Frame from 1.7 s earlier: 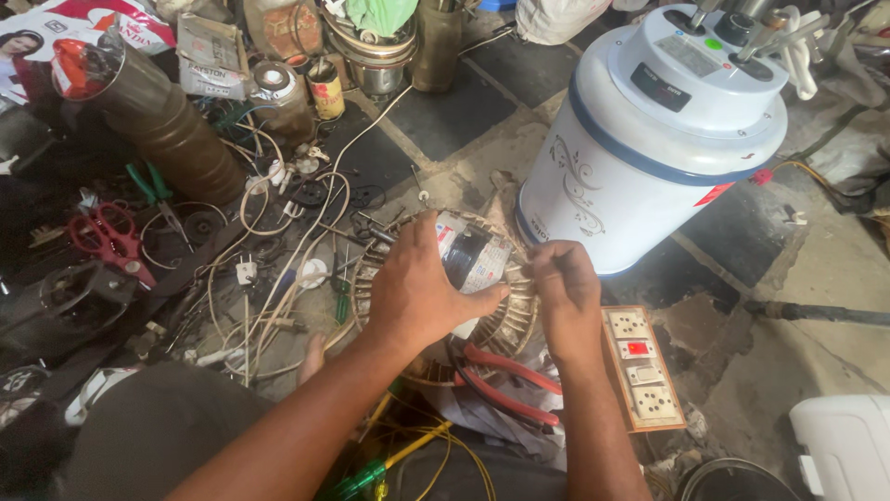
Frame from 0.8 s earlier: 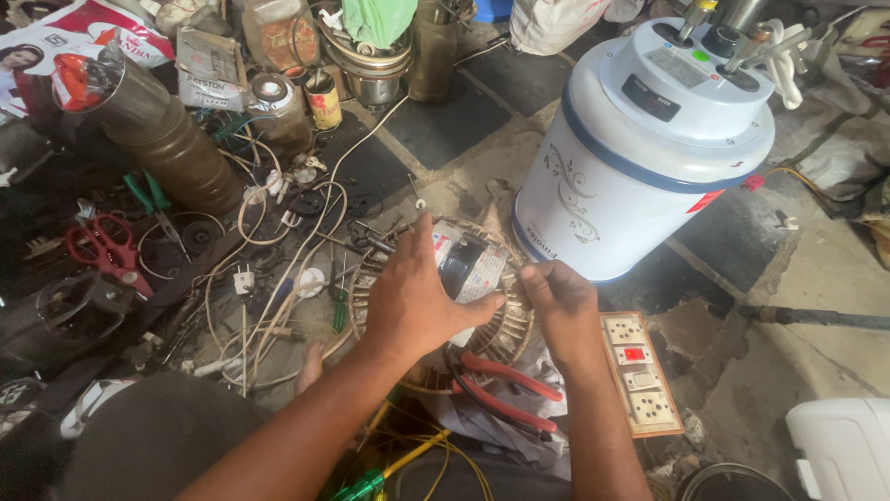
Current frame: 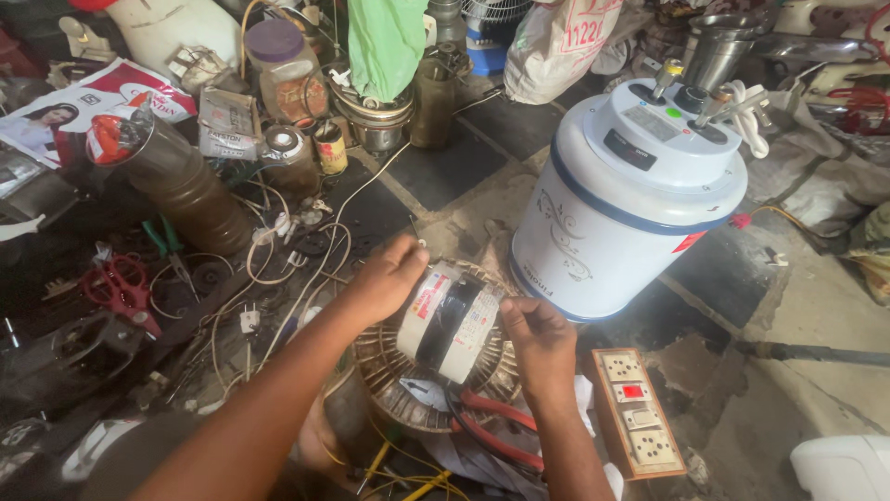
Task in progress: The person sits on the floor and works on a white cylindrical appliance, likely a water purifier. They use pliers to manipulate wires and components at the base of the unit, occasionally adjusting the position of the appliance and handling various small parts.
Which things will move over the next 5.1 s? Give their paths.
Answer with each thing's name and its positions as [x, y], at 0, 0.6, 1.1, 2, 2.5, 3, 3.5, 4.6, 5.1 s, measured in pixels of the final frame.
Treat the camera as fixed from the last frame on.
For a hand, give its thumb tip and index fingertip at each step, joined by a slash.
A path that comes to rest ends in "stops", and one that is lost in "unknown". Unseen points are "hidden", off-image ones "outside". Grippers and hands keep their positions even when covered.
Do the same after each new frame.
long thin metal bolt: [442, 267] [443, 268] [438, 273] [394, 351] [361, 409] [360, 408] [363, 402] [366, 428] [364, 413]
left hand: [425, 247]/[418, 257] [430, 251]/[423, 261] [413, 250]/[408, 251] [325, 348]/[344, 365] [298, 385]/[322, 398] [303, 388]/[329, 398] [308, 388]/[331, 392] [326, 386]/[332, 414] [330, 376]/[338, 391]
right hand: [506, 306]/[506, 310] [505, 309]/[506, 309] [507, 306]/[507, 304] [478, 363]/[475, 351] [409, 422]/[411, 403] [404, 424]/[405, 409] [410, 430]/[409, 413] [408, 459]/[407, 450] [412, 427]/[411, 396]

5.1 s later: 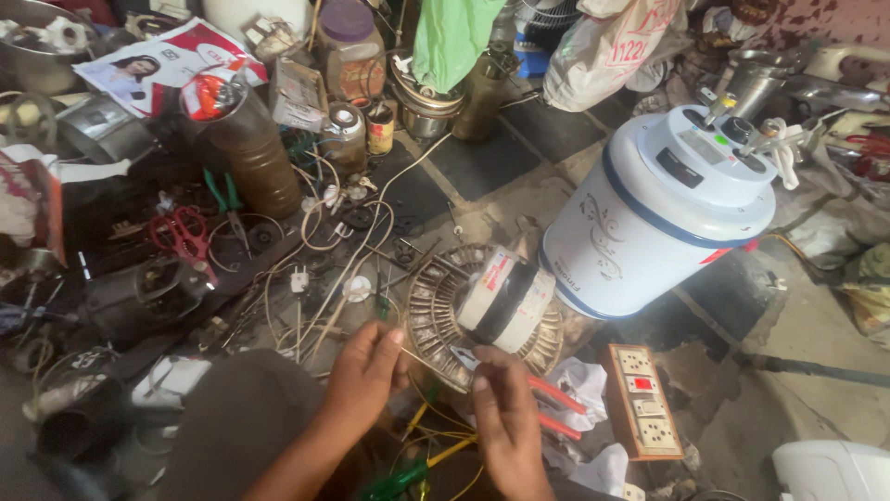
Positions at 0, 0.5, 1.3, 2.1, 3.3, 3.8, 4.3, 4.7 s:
white fan motor with black band: [506, 299] [506, 299] [506, 299] [506, 289] [504, 272] stops
long thin metal bolt: [431, 367] [393, 255] [512, 254] hidden hidden hidden hidden hidden
left hand: [399, 334]/[402, 348] [350, 255]/[360, 270] [498, 238]/[487, 236] [508, 271]/[490, 263] [508, 223]/[504, 225] stops
right hand: [480, 381]/[477, 357] [548, 360]/[542, 350] [554, 352]/[555, 335] [516, 319]/[539, 291] [532, 310]/[529, 307] [523, 313]/[529, 309] [530, 303]/[532, 301] [526, 306]/[535, 303]

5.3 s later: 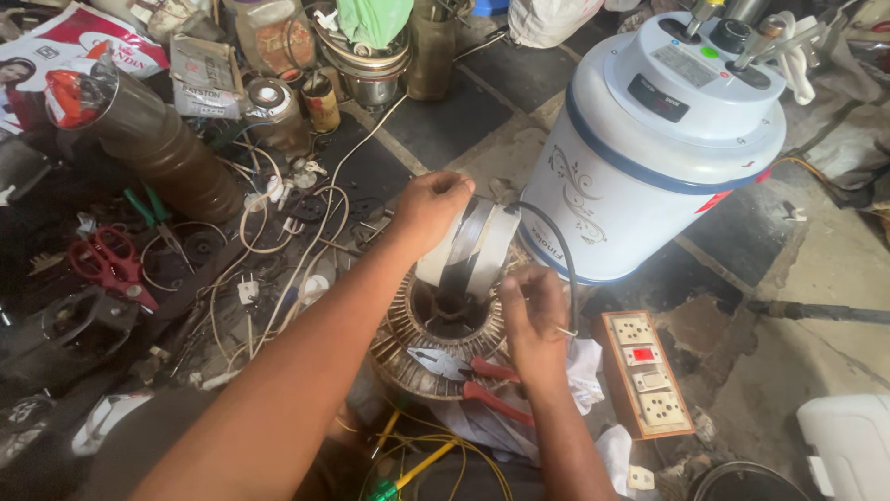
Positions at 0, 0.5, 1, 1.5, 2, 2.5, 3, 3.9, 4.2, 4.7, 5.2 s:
left hand: [470, 185]/[471, 190] [468, 187]/[468, 191] [469, 183]/[467, 190] [469, 184]/[469, 193] [480, 282]/[426, 205] [485, 309]/[425, 204] [471, 316]/[430, 209] [470, 313]/[435, 192] [475, 308]/[436, 192] [481, 306]/[433, 192] [474, 303]/[433, 190]
right hand: [502, 288]/[507, 281] [499, 292]/[502, 286] [500, 288]/[504, 284] [490, 287]/[490, 291] [480, 300]/[478, 306] [480, 296]/[487, 305] [484, 302]/[490, 304] [492, 298]/[494, 290] [485, 294]/[487, 293] [494, 298]/[501, 294] [499, 302]/[502, 296]

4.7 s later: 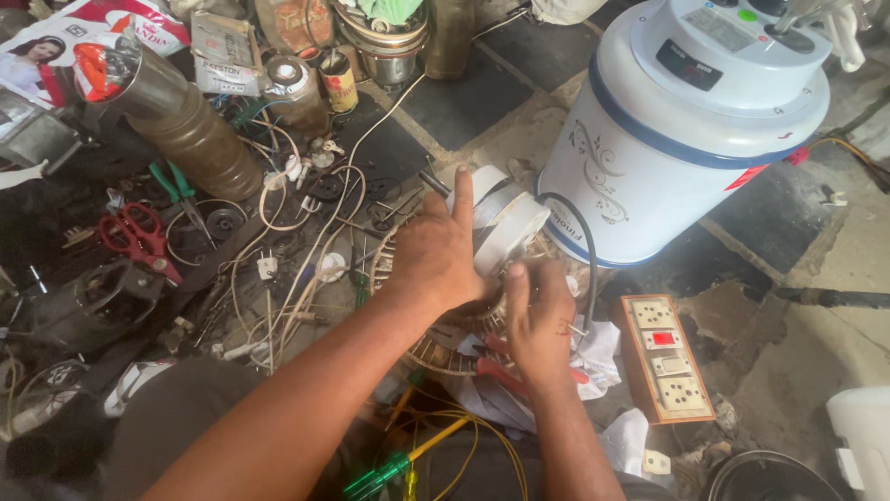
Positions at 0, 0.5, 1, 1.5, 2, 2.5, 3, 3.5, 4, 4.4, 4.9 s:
red-handled pliers: [494, 362] [494, 362] [494, 362] [494, 362] [494, 362] [494, 362] [494, 362] [507, 362] [461, 390] stops
left hand: [499, 282]/[451, 166] [492, 280]/[452, 164] [484, 268]/[451, 157] [501, 282]/[448, 164] [496, 286]/[448, 168] [488, 288]/[452, 168] [494, 293]/[454, 175] [496, 297]/[454, 178] [493, 296]/[454, 183] [493, 294]/[455, 175] [507, 291]/[449, 177]
right hand: [513, 274]/[520, 270] [518, 277]/[521, 271] [513, 277]/[516, 270] [504, 276]/[517, 267] [516, 277]/[528, 266] [517, 293]/[521, 275] [603, 300]/[606, 293] [518, 382]/[549, 349] [480, 390]/[486, 375] [534, 361]/[524, 359] [524, 355]/[522, 341]

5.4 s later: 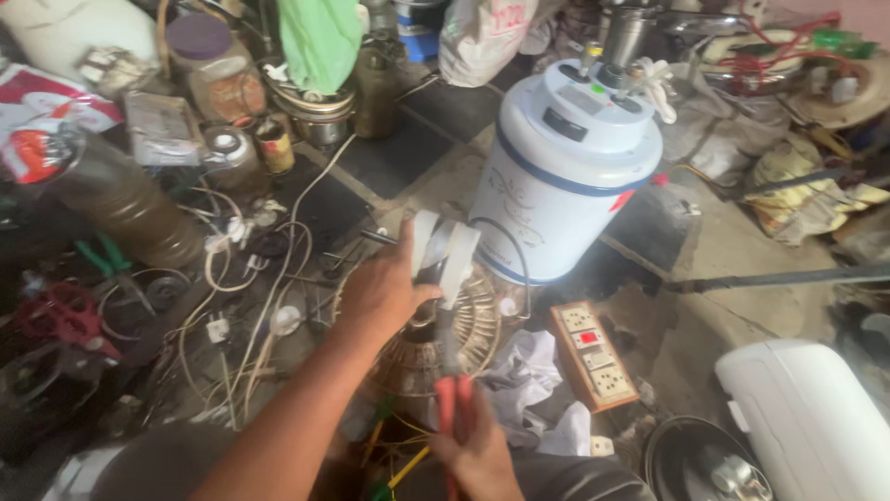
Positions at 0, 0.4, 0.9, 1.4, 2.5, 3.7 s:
red-handled pliers: [452, 390] [468, 365] [461, 345] [467, 361] [459, 365] [459, 365]
long thin metal bolt: hidden hidden hidden hidden [398, 286] [334, 326]
left hand: [440, 295]/[401, 216] [440, 297]/[405, 219] [439, 298]/[405, 218] [442, 299]/[409, 223] [396, 256]/[401, 255] [288, 309]/[315, 321]
right hand: [433, 435]/[465, 372] [456, 386]/[452, 356] [453, 348]/[449, 330] [458, 362]/[460, 367] [465, 295]/[468, 290] [368, 343]/[372, 326]

